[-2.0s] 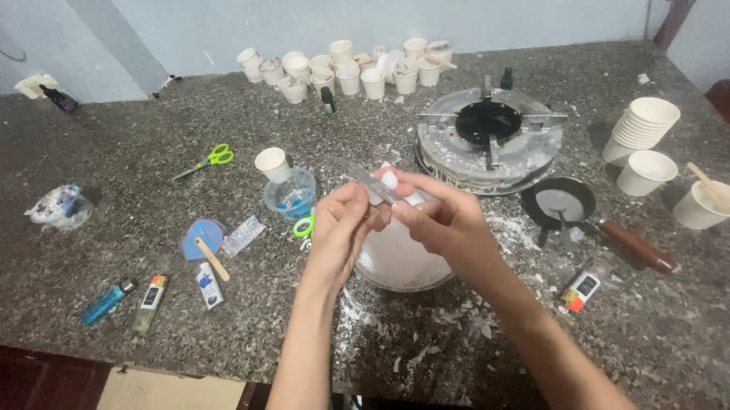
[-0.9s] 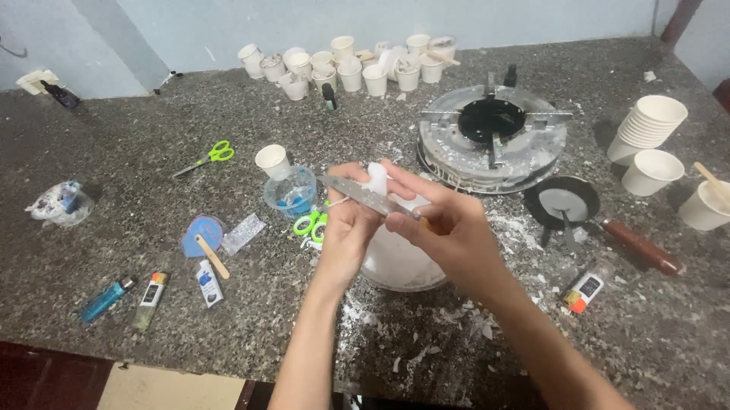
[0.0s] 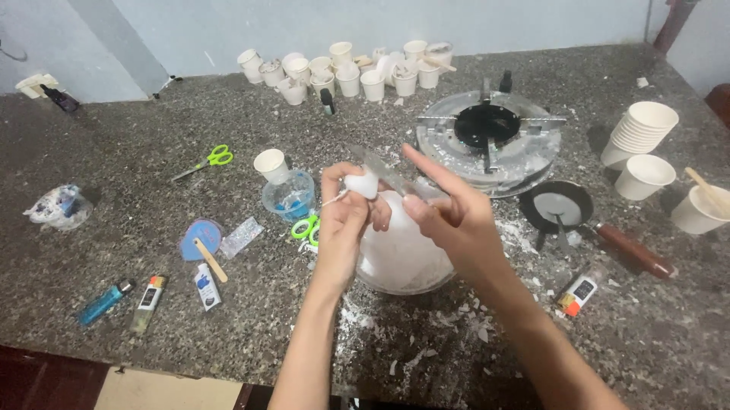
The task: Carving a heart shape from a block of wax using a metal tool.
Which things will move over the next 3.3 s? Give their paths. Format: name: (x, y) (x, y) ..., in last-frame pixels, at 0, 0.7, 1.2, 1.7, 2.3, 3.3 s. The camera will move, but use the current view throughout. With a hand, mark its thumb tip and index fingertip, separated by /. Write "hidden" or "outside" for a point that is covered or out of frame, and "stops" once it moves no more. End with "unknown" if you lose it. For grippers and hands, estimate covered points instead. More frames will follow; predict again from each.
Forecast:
knife with yellow handle: (401, 186) (442, 194) (425, 191) (416, 183) (422, 188) (426, 184)
small white wax heart: (362, 184) (367, 195) (355, 186) (373, 206) (376, 207) (381, 201)
left hand: (355, 189)/(359, 173) (368, 196)/(371, 180) (374, 199)/(353, 186) (393, 205)/(390, 189) (392, 205)/(391, 181) (402, 199)/(389, 171)
right hand: (406, 202)/(405, 148) (401, 197)/(419, 187) (401, 221)/(408, 210) (397, 198)/(394, 196) (399, 192)/(404, 196) (405, 196)/(399, 193)

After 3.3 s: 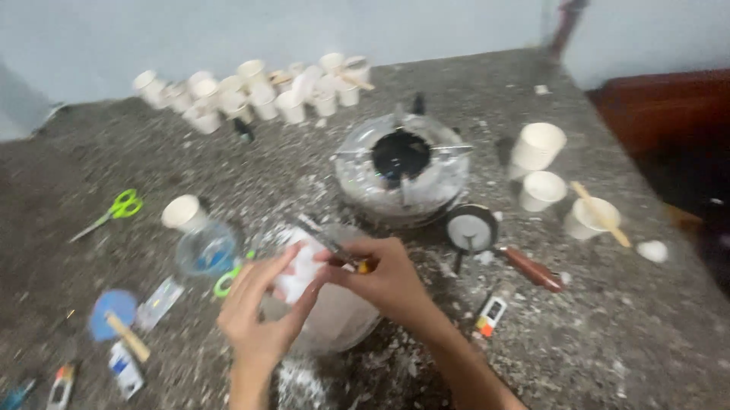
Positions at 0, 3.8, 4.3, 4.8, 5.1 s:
knife with yellow handle: (340, 251) (566, 265) (592, 270) (579, 276) (572, 297)
small white wax heart: (303, 260) (658, 281) stops
large white wax block: (328, 298) (328, 298) (328, 298) (328, 298) (321, 276)
small black pan with wooden handle: (470, 229) (468, 230) (466, 248) (445, 255) (445, 255)
right hand: (318, 269)/(314, 262) (539, 278)/(538, 292) (560, 288)/(555, 297) (562, 298)/(565, 287) (558, 320)/(542, 307)

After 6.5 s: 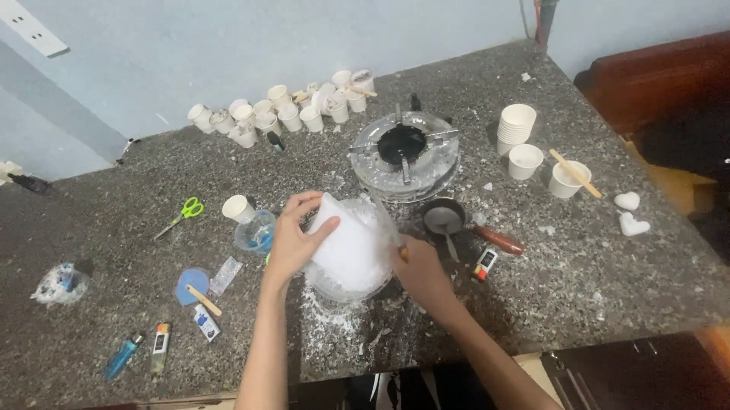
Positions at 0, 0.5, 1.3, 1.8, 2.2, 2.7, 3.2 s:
knife with yellow handle: (397, 239) (400, 229) (325, 261) (353, 261) (368, 257) (371, 255) (415, 223)
large white wax block: (346, 245) (350, 252) (288, 239) (289, 248) (295, 251) (290, 251) (243, 282)
left hand: (341, 218)/(327, 204) (357, 249)/(326, 214) (259, 244)/(253, 243) (262, 252)/(254, 255) (265, 257)/(260, 260) (257, 261)/(258, 266) (209, 296)/(212, 295)
right hand: (391, 249)/(395, 251) (395, 246)/(396, 265) (340, 280)/(345, 289) (360, 275)/(360, 285) (369, 272)/(372, 283) (373, 267)/(374, 280) (419, 243)/(418, 259)

